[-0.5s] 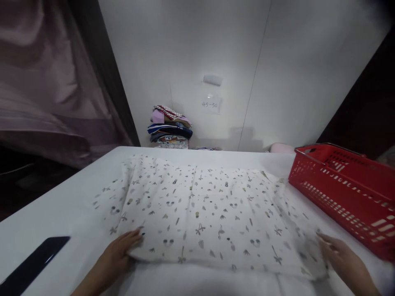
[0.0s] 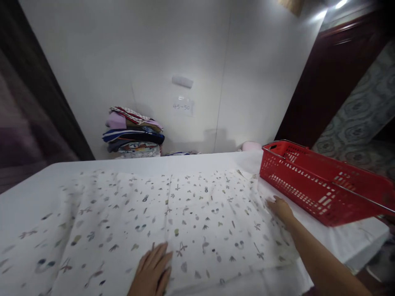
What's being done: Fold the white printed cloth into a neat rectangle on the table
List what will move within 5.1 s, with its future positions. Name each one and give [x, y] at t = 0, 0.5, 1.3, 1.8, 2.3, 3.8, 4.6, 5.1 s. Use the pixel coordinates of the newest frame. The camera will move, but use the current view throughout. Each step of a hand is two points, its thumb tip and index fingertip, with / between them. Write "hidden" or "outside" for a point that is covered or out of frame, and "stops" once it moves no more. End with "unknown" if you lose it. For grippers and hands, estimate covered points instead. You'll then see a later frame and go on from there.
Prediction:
white printed cloth: [168, 224] [169, 224] [164, 225] [164, 225] [160, 228] stops
left hand: [167, 270]/[173, 254] [166, 271]/[172, 256] [193, 217]/[190, 211] [201, 201]/[197, 199] [186, 215]/[184, 213] [182, 223]/[181, 210] [181, 220]/[181, 226] [179, 223]/[179, 216]
right hand: [269, 201]/[272, 198] [276, 190]/[273, 193] [234, 237]/[227, 233] [258, 205]/[261, 207] [225, 240]/[218, 231] unknown

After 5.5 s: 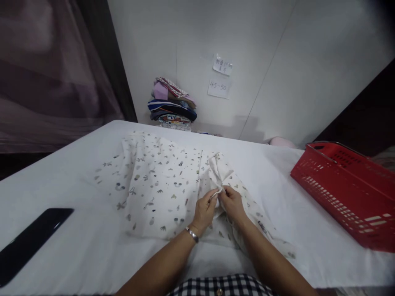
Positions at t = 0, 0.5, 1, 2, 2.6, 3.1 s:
left hand: [216, 196]/[219, 190] [217, 195]/[217, 198] [217, 196]/[216, 204] [218, 198]/[220, 206] [218, 196]/[217, 206] [217, 197]/[216, 205]
right hand: [220, 189]/[216, 191] [219, 196]/[214, 198] [221, 199]/[216, 190] [222, 199]/[217, 189] [223, 198]/[219, 191] [221, 201]/[215, 192]

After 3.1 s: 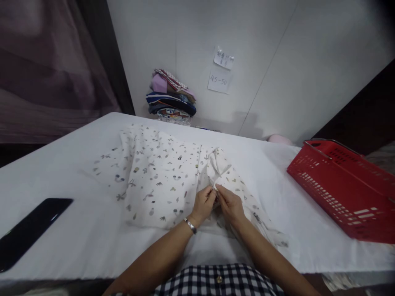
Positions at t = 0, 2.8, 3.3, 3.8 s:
white printed cloth: [185, 183] [195, 182] [194, 180] [194, 179]
left hand: [215, 190]/[214, 198] [204, 146]/[206, 145] [205, 148]/[203, 149] [204, 149]/[203, 150]
right hand: [220, 194]/[214, 185] [293, 152]/[293, 150] [290, 152]/[290, 152] [300, 152]/[298, 153]

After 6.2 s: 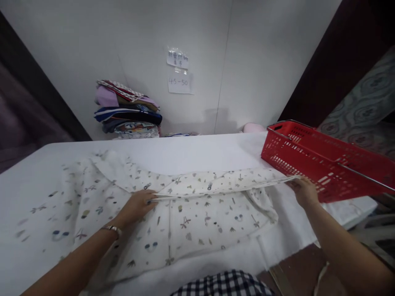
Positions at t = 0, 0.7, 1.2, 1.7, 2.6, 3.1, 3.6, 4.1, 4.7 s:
left hand: [157, 201]/[158, 199] [191, 198]/[189, 201] [194, 197]/[193, 199] [190, 187]/[187, 191] [186, 187]/[187, 190] [185, 188]/[186, 190] [188, 191]/[188, 193] [186, 190]/[191, 190] [187, 201]/[196, 199]
right hand: [293, 178]/[294, 178] [296, 186]/[298, 185] [295, 187]/[297, 186] [296, 188]/[296, 185] [297, 179]/[300, 174] [300, 174]/[301, 172] [301, 177]/[301, 175] [303, 179]/[307, 176] [303, 179]/[306, 176]

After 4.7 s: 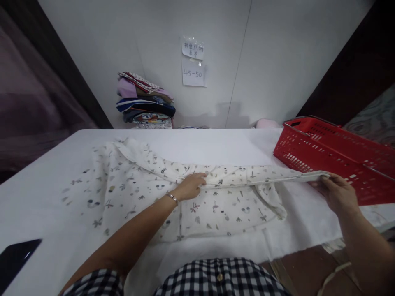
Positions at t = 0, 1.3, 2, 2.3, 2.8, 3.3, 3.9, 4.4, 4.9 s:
white printed cloth: [178, 194] [179, 193] [181, 195] [181, 196] [183, 194] [185, 192] [186, 191] [184, 191] [182, 193]
left hand: [197, 188]/[205, 187] [192, 169]/[194, 165] [189, 177]/[189, 177] [184, 185]/[186, 187] [202, 201]/[197, 202] [233, 196]/[230, 201] [228, 200]/[228, 201] [226, 204]/[230, 200] [225, 198]/[229, 189]
right hand: [319, 178]/[323, 175] [327, 175]/[331, 172] [324, 175]/[328, 174] [323, 182]/[325, 180] [319, 194]/[321, 195] [320, 195]/[323, 195] [321, 193]/[324, 193] [326, 190]/[328, 190] [332, 187]/[337, 186]

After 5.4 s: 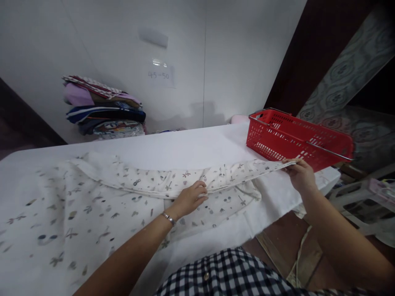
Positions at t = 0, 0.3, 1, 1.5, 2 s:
left hand: [205, 197]/[205, 196] [205, 196]/[203, 198] [199, 191]/[200, 189] [177, 180]/[181, 178] [156, 167]/[159, 167]
right hand: [287, 164]/[290, 163] [287, 165]/[290, 163] [282, 167]/[285, 167] [287, 158]/[291, 157] [293, 125]/[300, 123]

